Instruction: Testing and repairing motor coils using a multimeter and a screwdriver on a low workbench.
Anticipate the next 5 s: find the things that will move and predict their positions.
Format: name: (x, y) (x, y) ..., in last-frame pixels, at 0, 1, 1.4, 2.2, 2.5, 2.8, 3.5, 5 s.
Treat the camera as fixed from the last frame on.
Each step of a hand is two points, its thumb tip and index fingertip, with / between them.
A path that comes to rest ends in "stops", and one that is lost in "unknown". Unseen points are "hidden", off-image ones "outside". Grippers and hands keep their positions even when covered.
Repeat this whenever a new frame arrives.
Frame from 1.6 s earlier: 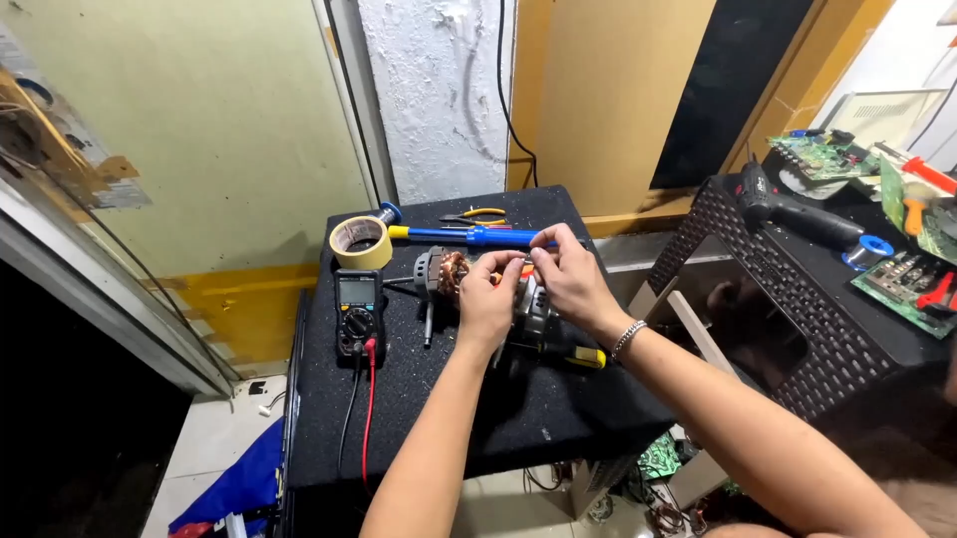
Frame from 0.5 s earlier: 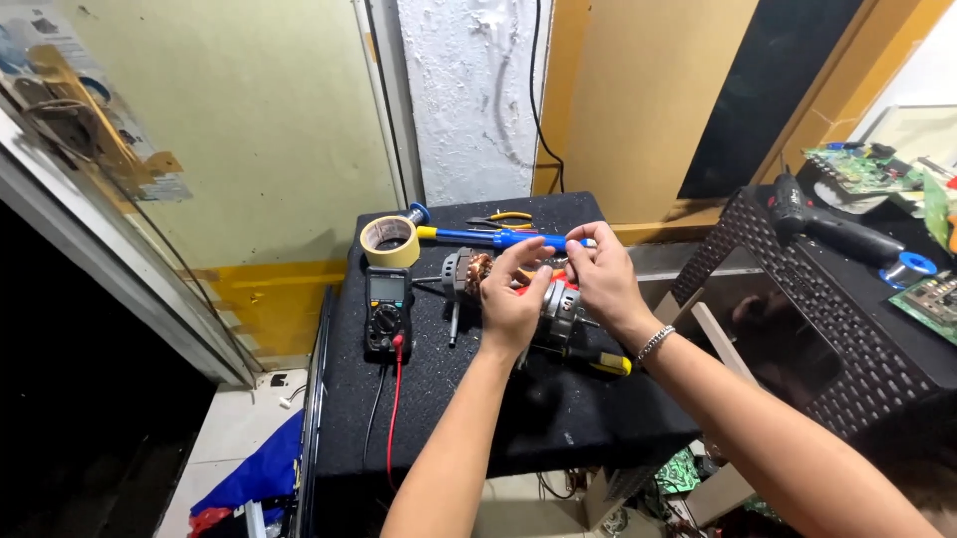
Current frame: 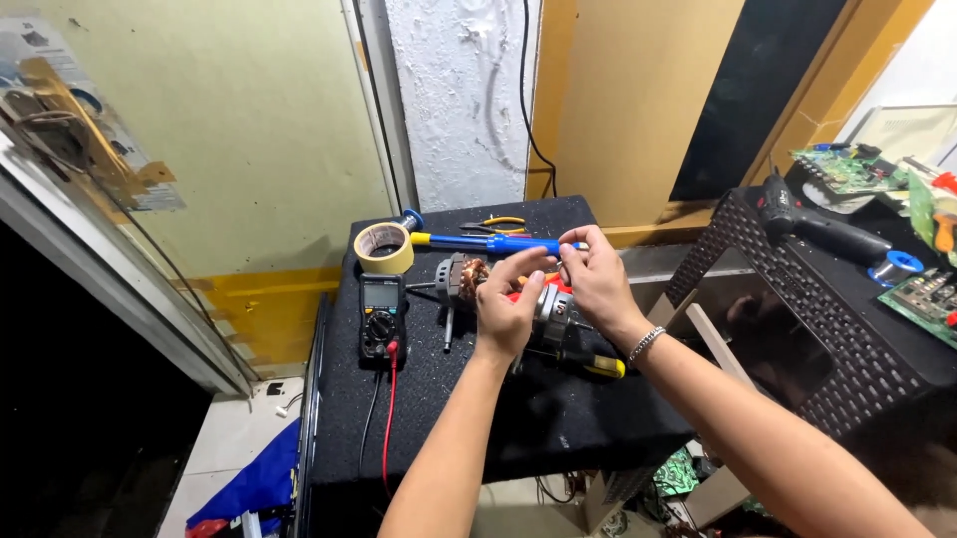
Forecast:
red flag-patterned screwdriver: hidden (614, 327) (614, 327) (646, 339) (643, 335) (645, 336) (642, 337) (608, 326)
left hand: (541, 275)/(549, 250) (515, 265)/(521, 253) (539, 294)/(551, 280) (532, 278)/(545, 285) stops
right hand: (568, 247)/(559, 241) (565, 224)/(566, 220) (562, 215)/(561, 212) (658, 354)/(645, 329) (650, 350)/(641, 326) (652, 350)/(642, 326) (649, 356)/(639, 325) (616, 334)/(623, 328)

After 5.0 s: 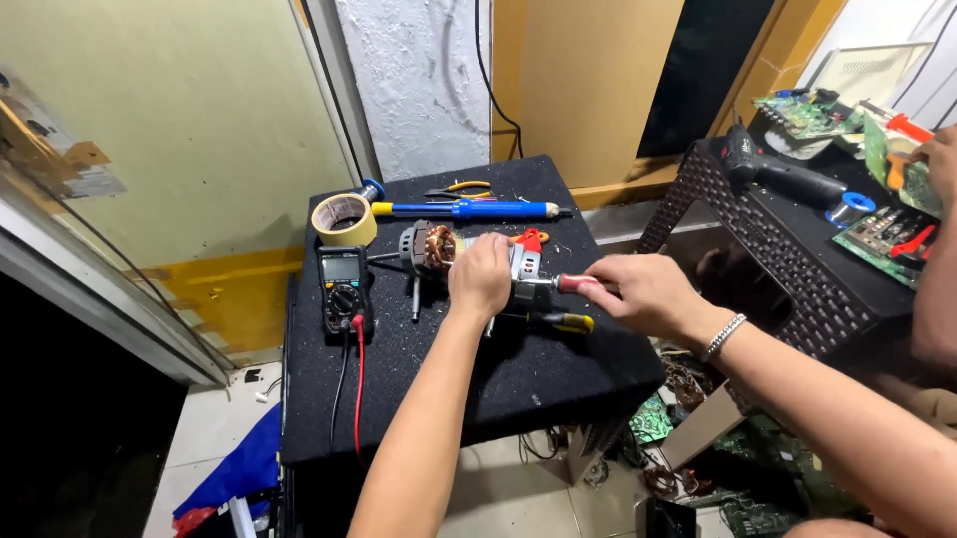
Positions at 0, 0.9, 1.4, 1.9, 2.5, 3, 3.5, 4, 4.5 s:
left hand: (501, 240)/(510, 252) (494, 268)/(504, 256) (501, 281)/(502, 275) (501, 283)/(504, 278) (504, 288)/(506, 274) (499, 291)/(505, 272) (497, 291)/(507, 277) (501, 285)/(503, 270) (504, 283)/(504, 278)
right hand: (584, 290)/(592, 283) (585, 303)/(551, 273) (552, 282)/(565, 265) (521, 305)/(518, 276) (527, 296)/(517, 275) stops

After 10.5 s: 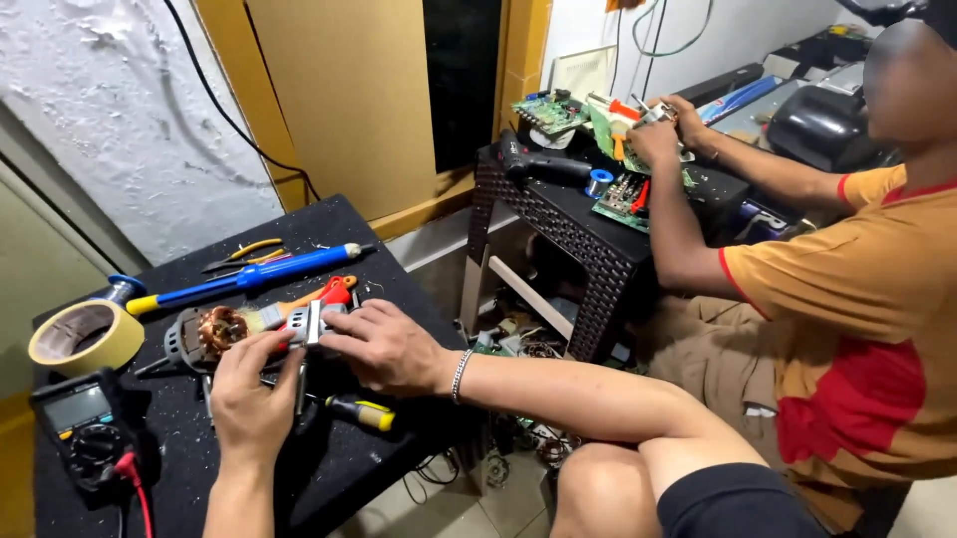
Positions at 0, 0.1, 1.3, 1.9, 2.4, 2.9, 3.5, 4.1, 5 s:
right hand: (354, 357)/(323, 337) (354, 358)/(321, 337) (342, 355)/(310, 337) (342, 351)/(309, 340) (344, 353)/(318, 338) (353, 358)/(318, 338) (349, 363)/(318, 342) (323, 348)/(321, 338) (326, 340)/(326, 335)

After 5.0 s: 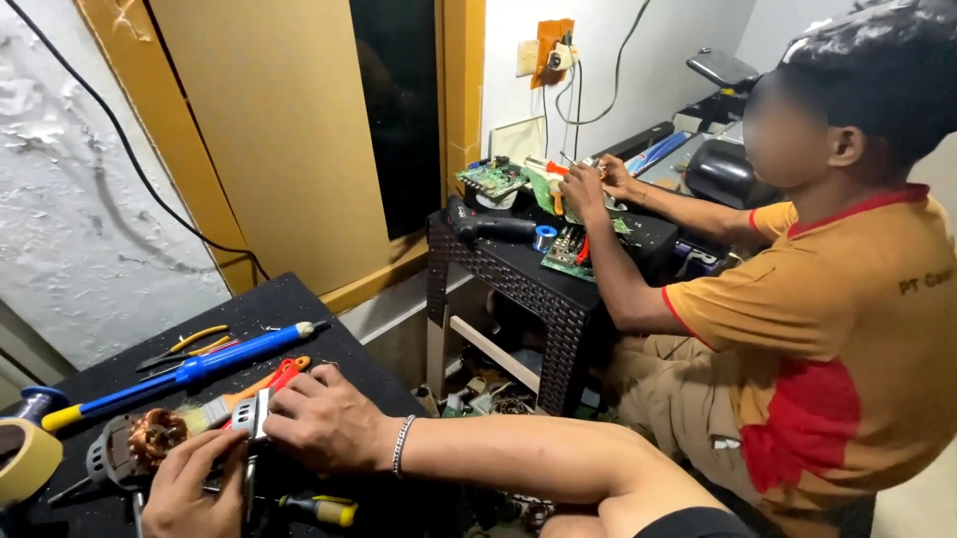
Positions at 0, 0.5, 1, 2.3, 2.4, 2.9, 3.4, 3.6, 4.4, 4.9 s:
left hand: (243, 456)/(238, 436) (244, 450)/(241, 431) (248, 441)/(248, 433) (240, 453)/(234, 442) (240, 465)/(228, 450) (246, 449)/(250, 440) (252, 441)/(251, 427) (261, 449)/(258, 438) (264, 446)/(261, 439) (256, 443)/(255, 431)
right hand: (277, 429)/(276, 424) (280, 431)/(277, 417) (265, 438)/(267, 428) (314, 429)/(294, 410) (318, 432)/(293, 413) (266, 441)/(279, 434) (265, 431)/(288, 425) (267, 434)/(289, 430) (271, 431)/(292, 426) (269, 431)/(278, 426)

